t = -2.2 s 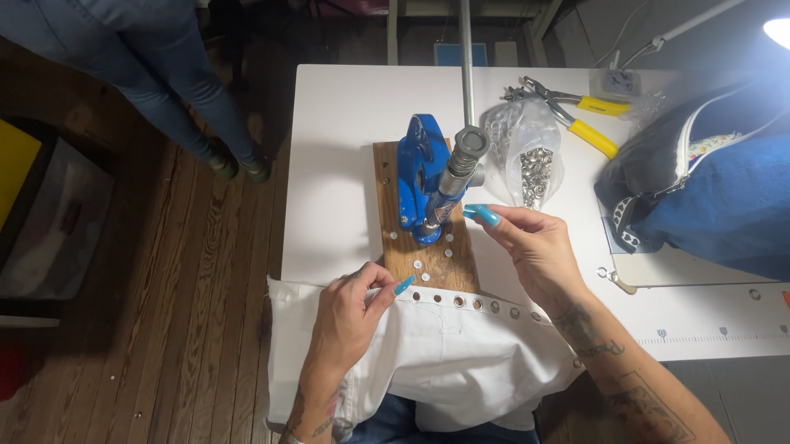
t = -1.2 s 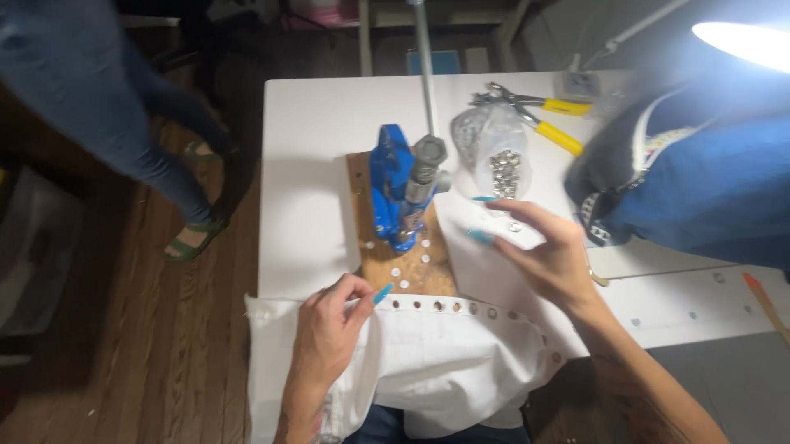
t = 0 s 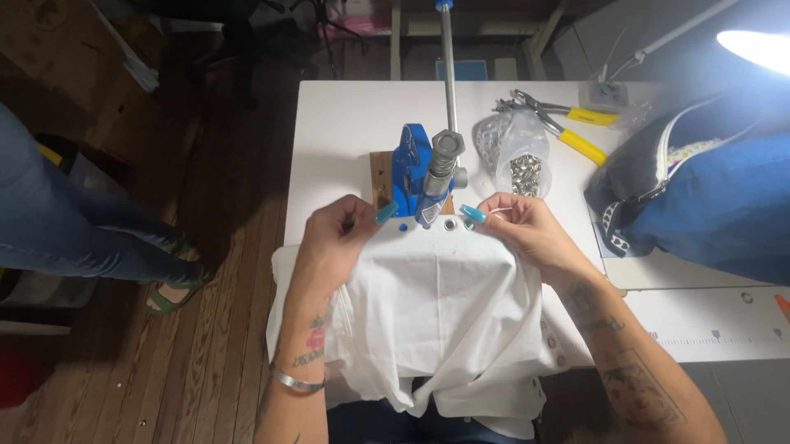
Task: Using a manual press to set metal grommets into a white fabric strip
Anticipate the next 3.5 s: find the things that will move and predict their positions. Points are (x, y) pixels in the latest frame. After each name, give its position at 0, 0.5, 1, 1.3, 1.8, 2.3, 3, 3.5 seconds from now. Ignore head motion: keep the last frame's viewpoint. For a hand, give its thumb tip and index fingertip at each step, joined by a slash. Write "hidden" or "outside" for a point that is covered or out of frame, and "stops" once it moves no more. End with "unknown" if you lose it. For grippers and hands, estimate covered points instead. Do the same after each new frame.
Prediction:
small metal washer ring: (532, 232) (532, 232) (532, 232) (541, 240) (554, 253) (560, 272) stops
right hand: (473, 217)/(476, 221) (455, 222)/(461, 225) (573, 238)/(577, 213) (535, 269)/(550, 229) (538, 287)/(556, 249) (557, 324)/(572, 279) (574, 371)/(579, 347) (601, 373)/(595, 363)

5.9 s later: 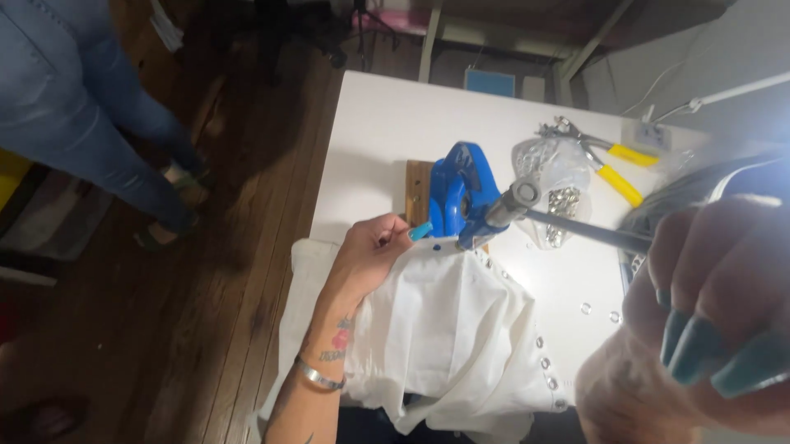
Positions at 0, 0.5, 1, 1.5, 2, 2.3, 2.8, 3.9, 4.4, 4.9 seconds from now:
white fabric with grommets: (438, 333) (430, 327) (434, 324) (431, 329) (439, 340) (434, 342) (442, 370) outside outside outside
metal press lever with blue grip: hidden (562, 290) (593, 167) (526, 99) (525, 111) stops
small metal grommet: hidden hidden hidden hidden hidden hidden (393, 242) hidden hidden (467, 259)
left hand: (410, 240)/(412, 248) (402, 238)/(398, 255) (408, 236)/(404, 250) (406, 240)/(406, 254) (407, 238)/(404, 252) (405, 239)/(407, 249) (403, 275)/(394, 288) outside outside outside

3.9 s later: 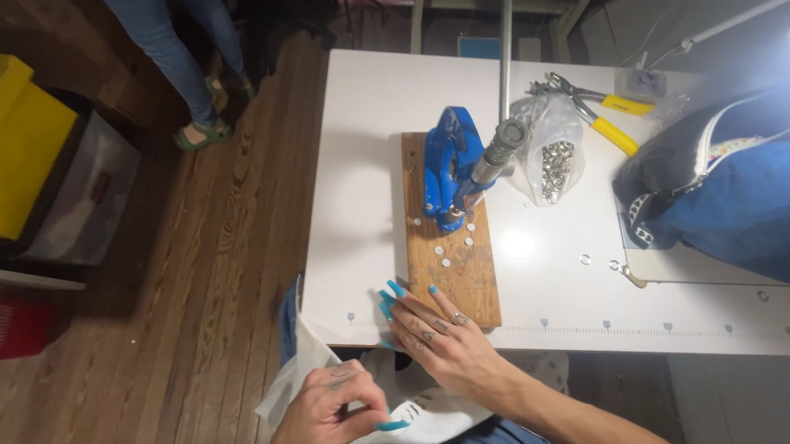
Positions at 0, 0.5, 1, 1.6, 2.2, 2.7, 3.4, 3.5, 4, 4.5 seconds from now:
white fabric with grommets: (413, 407) (443, 406) (468, 397) (452, 366) (469, 371) (461, 313) (457, 305) (458, 305) (454, 306) (449, 304)
left hand: (391, 414)/(381, 414) (397, 406)/(388, 408) (421, 411)/(407, 412) (448, 334)/(435, 331) (446, 317)/(432, 321) (406, 231)/(401, 242) (402, 212)/(397, 224) (404, 214)/(400, 225) (402, 213)/(399, 223) (396, 212)/(393, 223)
right hand: (404, 341)/(394, 327) (413, 354)/(401, 346) (471, 217)/(480, 201) (488, 343)/(457, 333) (504, 340)/(493, 344) (537, 237)/(535, 244) (512, 214)/(515, 216) (510, 214)/(512, 216) (679, 219)/(688, 204) (587, 297)/(607, 253)

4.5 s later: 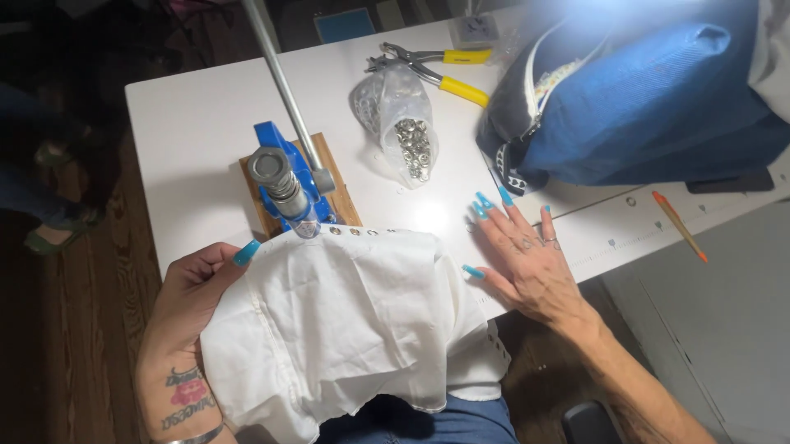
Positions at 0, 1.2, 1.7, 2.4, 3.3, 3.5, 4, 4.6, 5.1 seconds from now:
white fabric with grommets: (339, 327) (302, 340) (297, 343) (296, 347) stops
small metal washer ring: (472, 218) hidden hidden hidden (314, 239) (320, 242) (310, 246) stops
left hand: (243, 254)/(246, 267) (224, 265)/(231, 279) stops
right hand: (470, 267)/(472, 218) (296, 239)/(303, 235) (292, 244)/(306, 245) (300, 268)/(286, 212) (328, 264)/(318, 247) (325, 264)/(322, 250) (323, 265)/(325, 245) (318, 272)/(318, 255) (305, 265)/(317, 241)

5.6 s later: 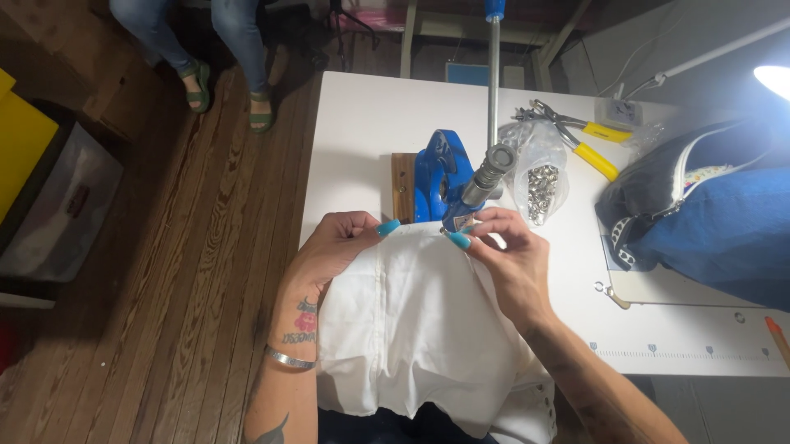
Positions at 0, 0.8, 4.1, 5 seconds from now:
white fabric with grommets: (420, 323) (424, 325) (430, 318) (449, 322)
metal press lever with blue grip: (492, 81) (492, 81) (570, 107) (510, 83)
left hand: (391, 233)/(389, 247) (392, 234)/(389, 250) (390, 224)/(385, 241) (385, 219)/(381, 231)
right hand: (456, 242)/(471, 236) (444, 236)/(447, 225) outside (501, 224)/(504, 226)

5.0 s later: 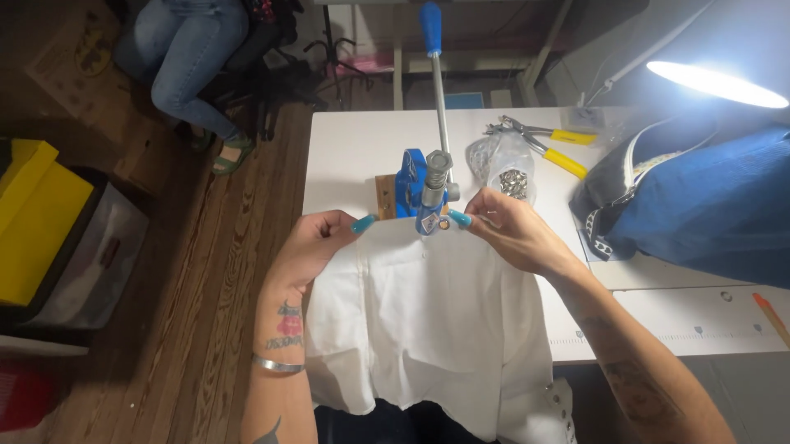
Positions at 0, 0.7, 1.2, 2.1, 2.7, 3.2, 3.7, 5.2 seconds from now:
white fabric with grommets: (426, 318) (428, 331) (436, 335) (433, 318) (462, 360) (441, 334) (436, 324) (425, 315)
left hand: (361, 231)/(360, 242) (364, 264)/(363, 274) (364, 280)/(361, 289) (325, 291)/(310, 341) (358, 341)/(337, 339) (354, 281)/(344, 274) (403, 287)/(393, 261) (419, 241)/(418, 226)
right hand: (464, 226)/(469, 228) (497, 273)/(496, 275) (520, 288)/(519, 290) (592, 299)/(571, 314) (593, 340)/(631, 325) (511, 274)/(522, 275) (496, 266)/(504, 249) (445, 230)/(454, 238)

